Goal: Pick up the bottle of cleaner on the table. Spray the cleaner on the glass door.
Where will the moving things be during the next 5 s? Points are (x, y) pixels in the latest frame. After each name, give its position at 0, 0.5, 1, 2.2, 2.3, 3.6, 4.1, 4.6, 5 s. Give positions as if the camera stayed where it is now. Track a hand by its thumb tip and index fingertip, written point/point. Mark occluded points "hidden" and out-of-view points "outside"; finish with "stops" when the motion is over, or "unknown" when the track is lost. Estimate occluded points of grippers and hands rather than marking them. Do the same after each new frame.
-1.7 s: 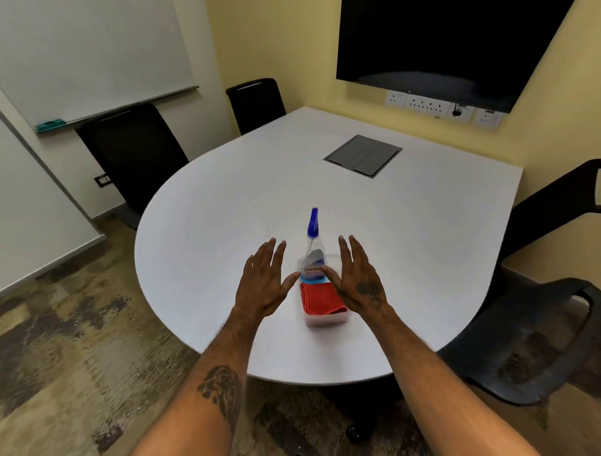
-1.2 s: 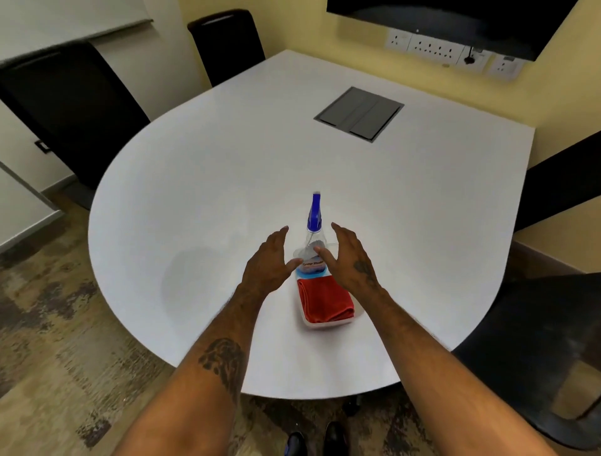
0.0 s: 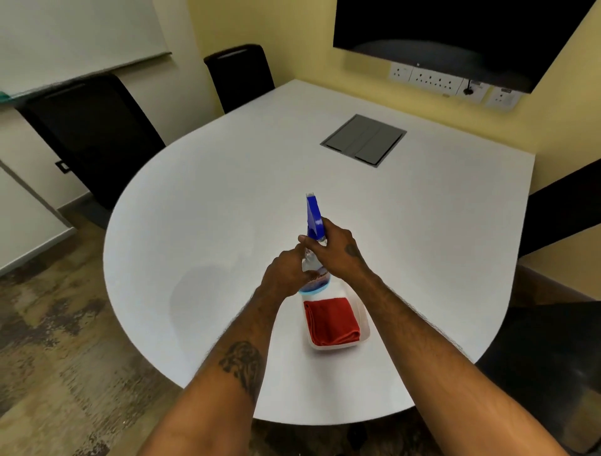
clear spray bottle with blue nozzle: (314, 259) (248, 256) (96, 365) hidden hidden hidden hidden hidden hidden
left hand: (324, 265)/(310, 250) (265, 268)/(237, 257) (135, 380)/(82, 354) unknown
right hand: (300, 237)/(314, 225) (221, 228)/(240, 222) outside/(14, 324) unknown

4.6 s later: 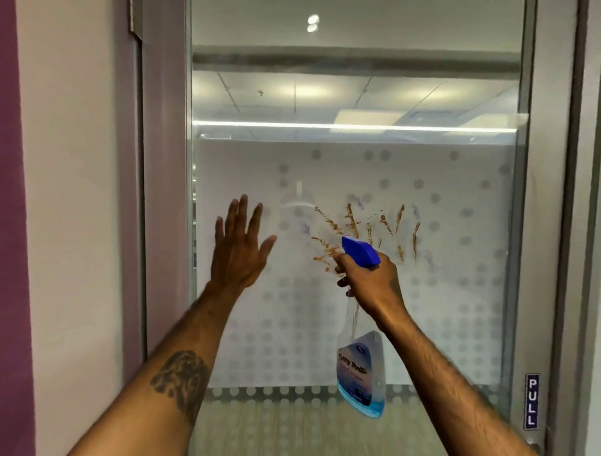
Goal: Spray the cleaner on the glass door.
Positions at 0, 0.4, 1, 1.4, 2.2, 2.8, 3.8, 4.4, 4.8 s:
clear spray bottle with blue nozzle: (361, 338) (355, 331) (355, 337) (349, 342) (344, 334) (352, 347) (472, 368) (429, 417) (406, 396)
left hand: (273, 236)/(256, 204) (265, 226)/(250, 196) (265, 226)/(249, 195) (265, 225)/(250, 195) (265, 226)/(249, 195) (265, 226)/(249, 195) (264, 226)/(248, 195) (265, 226)/(249, 195) (264, 230)/(250, 203)
right hand: (340, 251)/(346, 249) (341, 241)/(342, 249) (340, 244)/(342, 264) (339, 249)/(341, 264) (343, 247)/(342, 262) (340, 255)/(340, 266) (465, 259)/(460, 275) (403, 306)/(400, 323) (399, 278)/(389, 288)

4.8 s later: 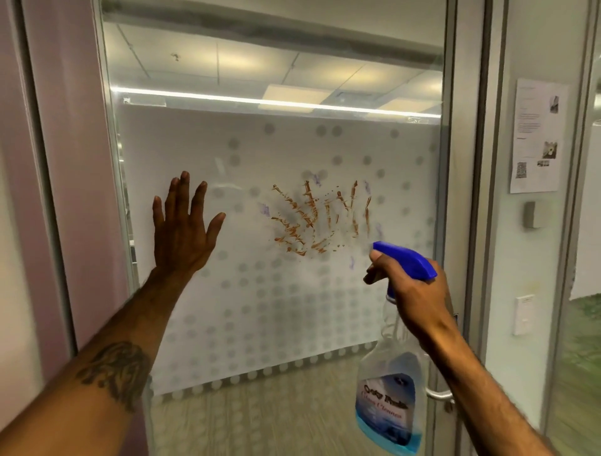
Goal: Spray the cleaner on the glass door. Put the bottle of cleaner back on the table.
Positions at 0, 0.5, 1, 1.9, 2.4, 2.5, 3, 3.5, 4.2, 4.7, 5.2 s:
clear spray bottle with blue nozzle: (396, 355) (476, 413) outside hidden hidden hidden hidden hidden hidden hidden hidden
left hand: (220, 214)/(199, 184) (360, 322)/(359, 319) outside unknown
right hand: (377, 250)/(369, 260) (451, 296)/(441, 299) outside unknown

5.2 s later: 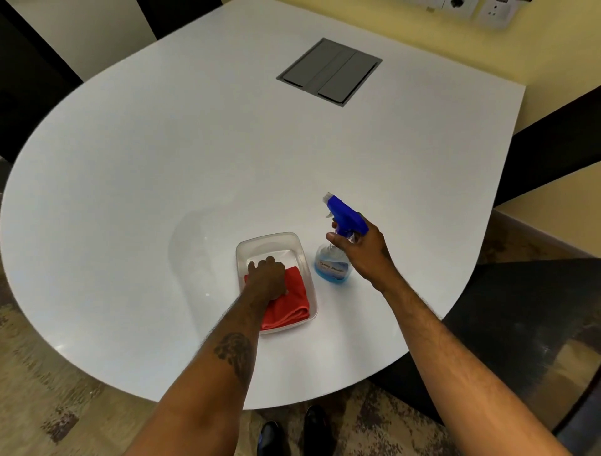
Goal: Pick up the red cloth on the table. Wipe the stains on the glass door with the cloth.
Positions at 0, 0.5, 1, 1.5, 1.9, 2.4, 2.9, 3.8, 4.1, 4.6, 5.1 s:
red cloth: (285, 299) (284, 284) (196, 356) hidden hidden hidden hidden hidden hidden hidden hidden
left hand: (286, 291)/(277, 271) (290, 275)/(278, 251) (209, 329)/(214, 293) unknown
right hand: (330, 236)/(340, 218) (340, 260)/(360, 230) (220, 358)/(255, 264) unknown

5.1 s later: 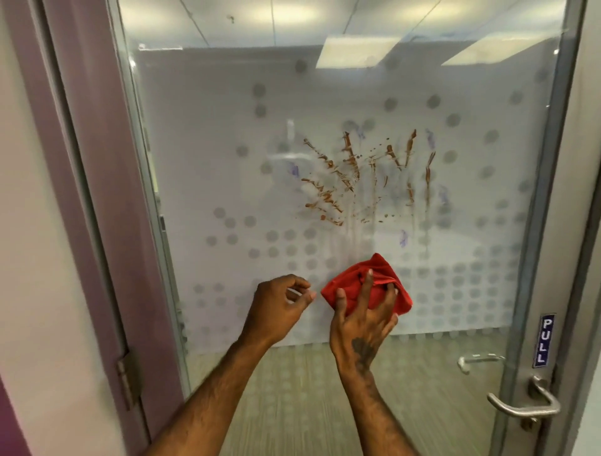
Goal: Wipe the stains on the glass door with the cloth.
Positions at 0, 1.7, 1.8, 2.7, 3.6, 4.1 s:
red cloth: (367, 285) (423, 257) (429, 269) (465, 211) (419, 171) (415, 169)
left hand: (314, 291)/(310, 288) (238, 192)/(219, 160) (240, 191)/(221, 159) (240, 162)/(221, 125) stops
right hand: (344, 289)/(372, 274) (396, 257)/(431, 243) (403, 269)/(441, 256) (445, 212)/(478, 195) (392, 186)/(412, 152) (388, 185)/(405, 148)

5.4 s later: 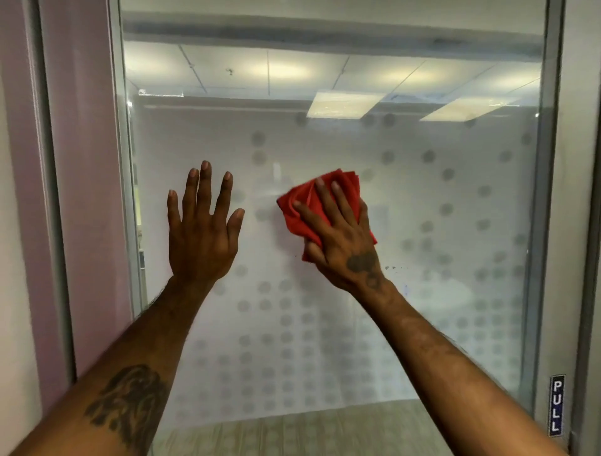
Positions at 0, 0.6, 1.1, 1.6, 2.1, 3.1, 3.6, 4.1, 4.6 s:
red cloth: (324, 212) (333, 216) (310, 255) (325, 276) (345, 311) (423, 287) (381, 248) (380, 232) (330, 309)
left hand: (239, 210)/(220, 173) (238, 209)/(221, 172) (232, 203)/(218, 166) stops
right hand: (306, 234)/(304, 199) (313, 236)/(312, 200) (291, 279)/(289, 244) (299, 296)/(304, 259) (314, 326)/(330, 290) (396, 290)/(427, 267) (353, 262)/(370, 223) (346, 232)/(374, 209) (317, 337)/(313, 301)

